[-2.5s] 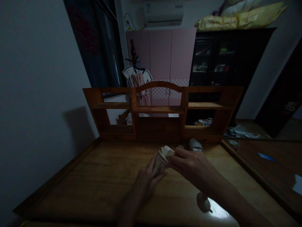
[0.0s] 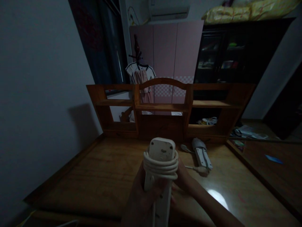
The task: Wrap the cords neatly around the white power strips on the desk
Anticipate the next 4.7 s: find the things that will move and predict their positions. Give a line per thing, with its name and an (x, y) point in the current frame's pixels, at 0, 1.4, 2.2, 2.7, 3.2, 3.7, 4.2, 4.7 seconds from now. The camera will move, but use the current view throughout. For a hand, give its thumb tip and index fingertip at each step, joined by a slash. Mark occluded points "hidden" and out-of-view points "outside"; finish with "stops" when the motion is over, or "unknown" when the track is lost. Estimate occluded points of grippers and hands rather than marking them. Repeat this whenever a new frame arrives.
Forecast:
white power strip with cord: (159, 183) (158, 180) (160, 174) (165, 171) (167, 173) (161, 179) (147, 174) (156, 172)
left hand: (166, 173)/(158, 159) (162, 171)/(162, 168) (167, 169)/(155, 157) (171, 165)/(152, 153) (172, 168)/(161, 156) (167, 166)/(161, 161) (147, 161)/(153, 165) (154, 160)/(160, 163)
right hand: (165, 164)/(160, 163) (177, 163)/(169, 154) (165, 176)/(168, 160) (169, 165)/(174, 160) (170, 166)/(177, 164) (176, 167)/(174, 160) (175, 164)/(169, 159) (174, 169)/(171, 166)

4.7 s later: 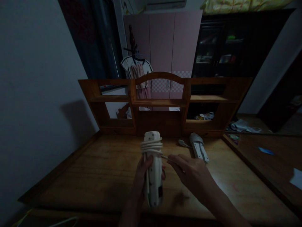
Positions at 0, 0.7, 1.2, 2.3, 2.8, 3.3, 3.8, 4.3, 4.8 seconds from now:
white power strip with cord: (153, 167) (158, 169) (157, 165) (188, 211) (198, 215) (173, 191) (166, 180) (170, 182) (180, 187)
left hand: (151, 156)/(157, 159) (162, 160)/(163, 162) (161, 160)/(155, 154) unknown
right hand: (171, 164)/(168, 161) (175, 157)/(174, 154) (179, 157)/(179, 160) (188, 189)/(184, 193) (174, 168)/(171, 165) (172, 174)/(172, 175) (173, 180)/(171, 175) (172, 168)/(169, 163) (178, 176)/(175, 164)

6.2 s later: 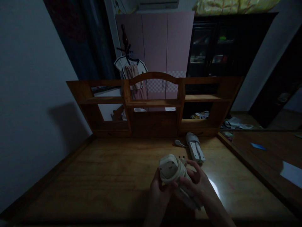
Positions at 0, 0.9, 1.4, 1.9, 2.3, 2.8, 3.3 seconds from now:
white power strip with cord: (179, 180) (182, 186) (182, 188) (184, 188) (184, 189) (184, 191) (184, 187)
left hand: (176, 180)/(169, 166) (168, 178)/(164, 166) (176, 181)/(172, 171) (177, 186)/(172, 169) (182, 185)/(174, 170) (176, 181)/(172, 168) (179, 188)/(167, 166)
right hand: (181, 176)/(184, 162) (180, 181)/(187, 164) (179, 181)/(187, 163) (184, 176)/(190, 162) (183, 178)/(189, 162) (181, 177)/(190, 162) (184, 183)/(194, 162)

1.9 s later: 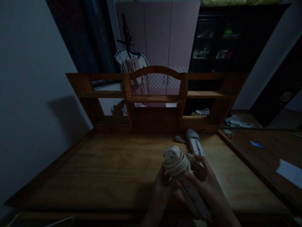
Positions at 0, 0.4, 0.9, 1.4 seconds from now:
right hand: (185, 170)/(191, 157) (184, 172)/(190, 157) (182, 171)/(191, 157) (185, 177)/(195, 157)

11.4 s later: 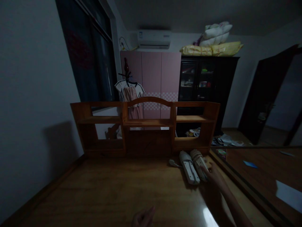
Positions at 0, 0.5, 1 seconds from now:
white power strip with cord: (201, 166) (200, 166) (192, 172)
right hand: (203, 166)/(208, 163) (202, 163)/(202, 167) (197, 174)/(192, 172)

